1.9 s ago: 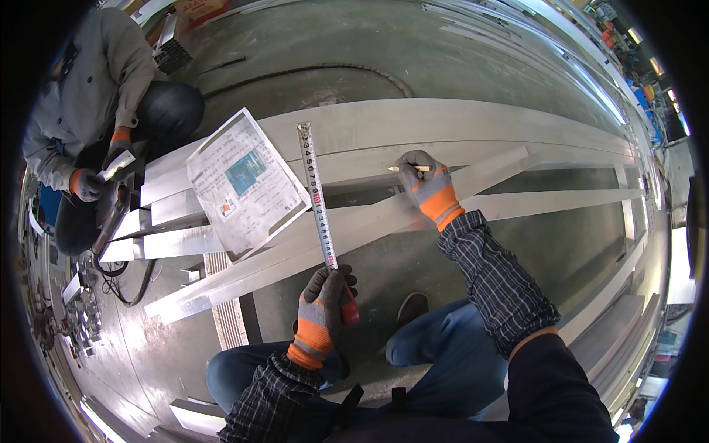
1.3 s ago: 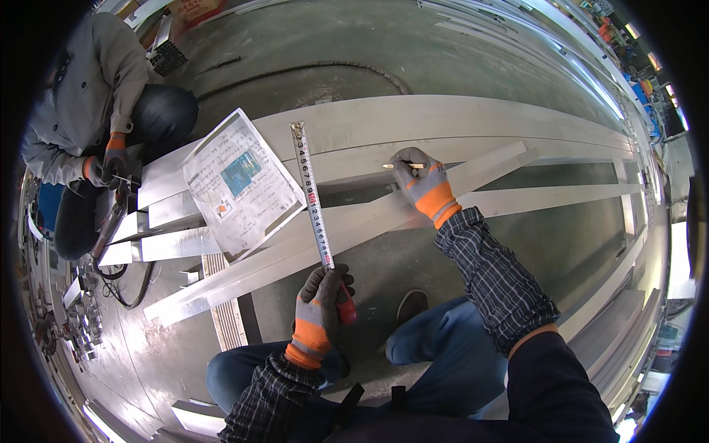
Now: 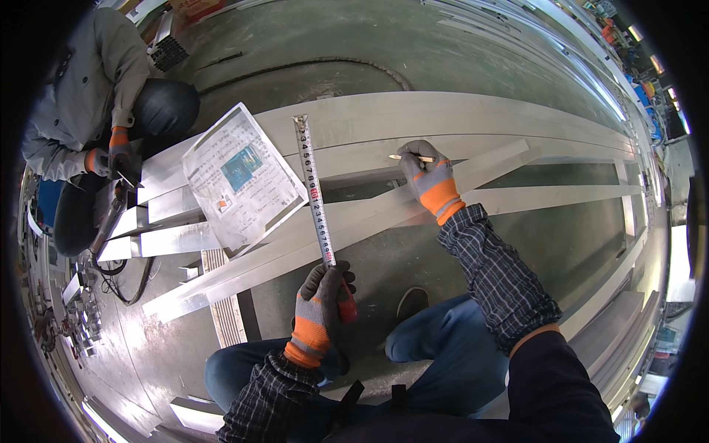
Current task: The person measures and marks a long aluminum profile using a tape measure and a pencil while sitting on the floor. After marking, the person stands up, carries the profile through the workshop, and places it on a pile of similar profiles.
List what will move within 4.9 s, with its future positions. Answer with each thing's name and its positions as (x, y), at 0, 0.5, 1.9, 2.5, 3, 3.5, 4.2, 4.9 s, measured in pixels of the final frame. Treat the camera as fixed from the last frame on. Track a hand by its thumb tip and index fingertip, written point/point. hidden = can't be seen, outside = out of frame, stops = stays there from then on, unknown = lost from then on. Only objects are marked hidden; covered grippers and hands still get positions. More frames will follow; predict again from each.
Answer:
red tape measure: (346, 301) (351, 309) (357, 262) (392, 260) (380, 259) (384, 238) stops
wooden pencil: (411, 157) (448, 189) (538, 189) (534, 190) (547, 190) (495, 210) (449, 240) (439, 242)
left hand: (334, 269)/(345, 266) (346, 272)/(354, 270) (381, 228)/(369, 232) (416, 225)/(401, 228) (401, 225)/(380, 229) (400, 225)/(380, 223) (395, 230)/(377, 224) (395, 229)/(377, 223)
right hand: (402, 156)/(400, 155) (425, 186)/(426, 164) (526, 179)/(531, 161) (522, 184)/(526, 167) (544, 180)/(532, 174) (485, 210)/(483, 203) (435, 236)/(433, 230) (424, 242)/(423, 232)

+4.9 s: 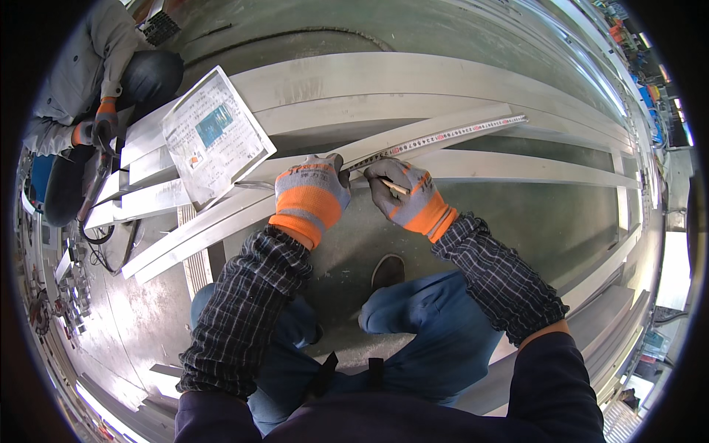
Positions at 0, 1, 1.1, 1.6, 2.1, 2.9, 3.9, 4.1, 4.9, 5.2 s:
red tape measure: (338, 181) (339, 179) (338, 179) (339, 200) (337, 253) (407, 175) (408, 154) stops
wooden pencil: (391, 185) (403, 185) (401, 182) (419, 177) (337, 259) (391, 168) (402, 131) (397, 130) (397, 137) (392, 140)
left hand: (346, 172)/(331, 168) (344, 173)/(329, 167) (344, 172)/(328, 166) (331, 149)/(338, 159) (295, 270)/(290, 249) (270, 225)/(289, 225) (315, 220)/(322, 221) (336, 228)/(332, 219) (375, 177)/(371, 160) (376, 176)/(371, 160)
right hand: (375, 184)/(373, 173) (382, 185)/(383, 179) (384, 183)/(386, 179) (387, 174)/(385, 154) (329, 286)/(312, 244) (383, 186)/(385, 179) (388, 154)/(396, 145) (387, 153)/(393, 145) (393, 162)/(388, 148) (387, 162)/(379, 143)

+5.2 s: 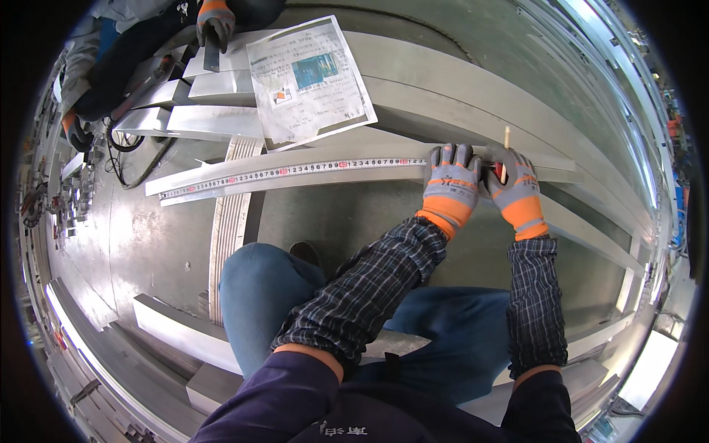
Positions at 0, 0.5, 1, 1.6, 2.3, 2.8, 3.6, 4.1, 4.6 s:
wooden pencil: (505, 153) (422, 197) (410, 190) (409, 187) (509, 146) (511, 146) (506, 146) stops
left hand: (473, 178)/(472, 161) (467, 182)/(464, 164) (443, 171)/(438, 154) (466, 174)/(460, 157) (468, 170)/(468, 151) (345, 164)/(346, 157) (328, 169)/(334, 162) stops
right hand: (493, 170)/(494, 151) (421, 209)/(410, 191) (407, 203)/(399, 185) (405, 201)/(398, 183) (492, 181)/(502, 153) (499, 168)/(505, 159) (488, 167)/(505, 160) (490, 169)/(507, 159) (491, 173)/(507, 160)

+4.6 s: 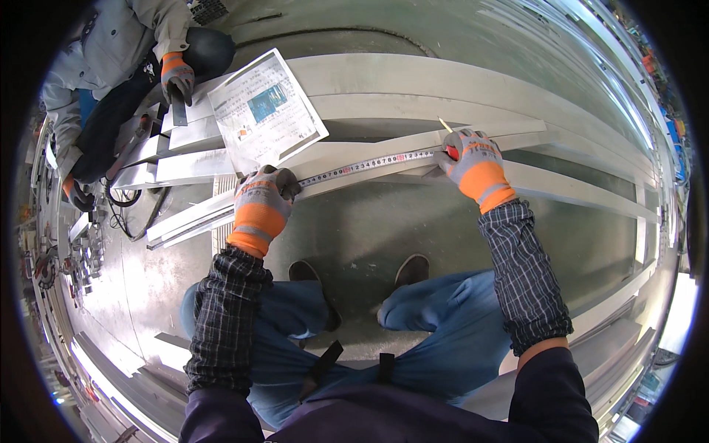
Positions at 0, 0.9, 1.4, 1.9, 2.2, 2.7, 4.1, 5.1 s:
red tape measure: (452, 153) (437, 270) (377, 272) (359, 238) (413, 219) (401, 238) (468, 221) (473, 197)
wooden pencil: (448, 130) (426, 238) (357, 228) (387, 198) (404, 166) (392, 190) hidden hidden
printed paper sheets with a blue picture: (266, 111) (266, 111) (266, 111) (266, 111) (266, 111) (276, 103) (440, 113) (452, 85)
left hand: (287, 191)/(292, 186) (378, 317)/(385, 310) (371, 283)/(391, 257) (322, 223)/(364, 207) (233, 124)/(227, 132) (247, 119)/(246, 125) (321, 231)/(304, 157) (347, 181)/(324, 140)
right hand: (440, 159)/(457, 142) (419, 271)/(423, 258) (355, 265)/(356, 248) (363, 254)/(373, 204) (441, 199)/(409, 179) (402, 232)/(384, 204) (471, 204)/(475, 183) (497, 169)/(481, 164)

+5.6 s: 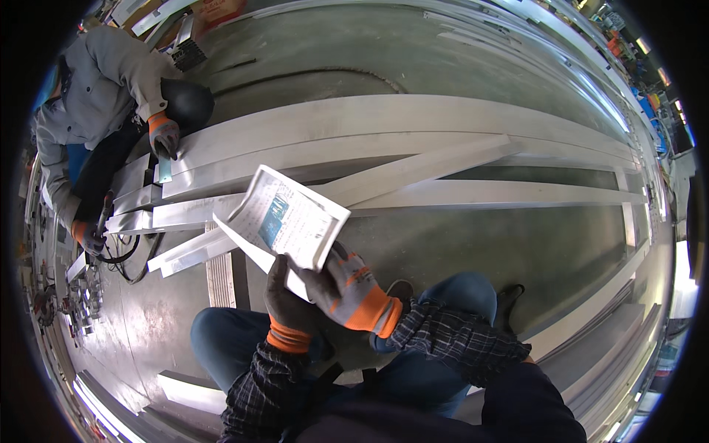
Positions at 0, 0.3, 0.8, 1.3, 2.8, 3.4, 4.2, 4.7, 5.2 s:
red tape measure: (342, 263) (299, 283) (307, 272) (278, 203) (283, 216) (282, 217) (284, 215) (278, 219) (257, 216)
wooden pencil: hidden (323, 249) (459, 169) (443, 172) (439, 174) (439, 172) (438, 172) (451, 162) (439, 164)
printed paper sheets with a blue picture: (281, 224) (268, 227) (276, 216) (280, 162) (277, 184) stops
left hand: (276, 260)/(297, 239) (251, 259)/(276, 240) (275, 251)/(283, 243) (269, 177)/(272, 167) (291, 203)/(278, 182) (285, 195)/(278, 183) (292, 203)/(279, 180) (280, 201)/(275, 186) (258, 186)/(268, 181)
right hand: (308, 285)/(307, 254) (309, 295)/(324, 228) (452, 167)/(448, 163) (437, 170)/(434, 165) (434, 171)/(433, 171) (434, 171)/(433, 170) (430, 172)/(429, 170) (444, 160)/(440, 154) (433, 165)/(430, 159)

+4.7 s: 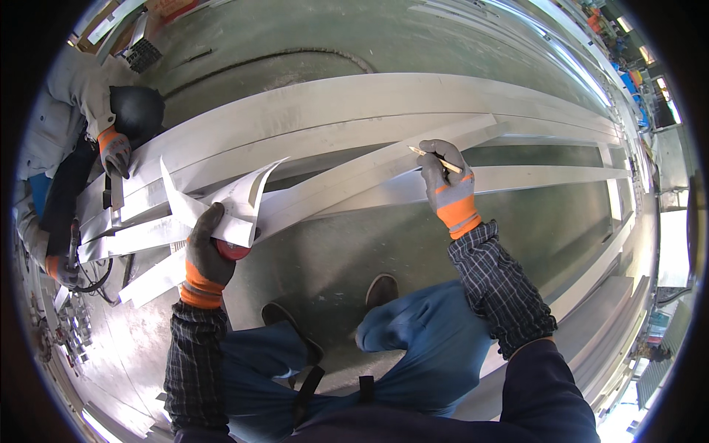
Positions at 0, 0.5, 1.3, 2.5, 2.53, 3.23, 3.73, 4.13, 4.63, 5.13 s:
red tape measure: (233, 247) (207, 247) (218, 206) (297, 262) (301, 261) (285, 204) (279, 213) (279, 208) stops
wooden pencil: (435, 159) (421, 163) (451, 156) (336, 226) (341, 222) (503, 112) (505, 115) (507, 120) (432, 146) (429, 149)
printed paper sheets with a blue picture: (225, 203) (229, 198) (227, 142) (235, 152) stops
left hand: (231, 225)/(224, 206) (202, 213)/(215, 201) (211, 146)/(236, 170) (325, 293)/(295, 203) (324, 283)/(298, 207) (295, 178)/(284, 181) (287, 197)/(278, 194) stops
right hand: (427, 158)/(422, 150) (413, 164)/(409, 157) (436, 148)/(431, 134) (315, 248)/(312, 224) (322, 240)/(320, 217) (500, 109)/(509, 116) (492, 117)/(496, 111) (503, 112)/(494, 105) (424, 147)/(422, 141) (422, 148)/(421, 144)

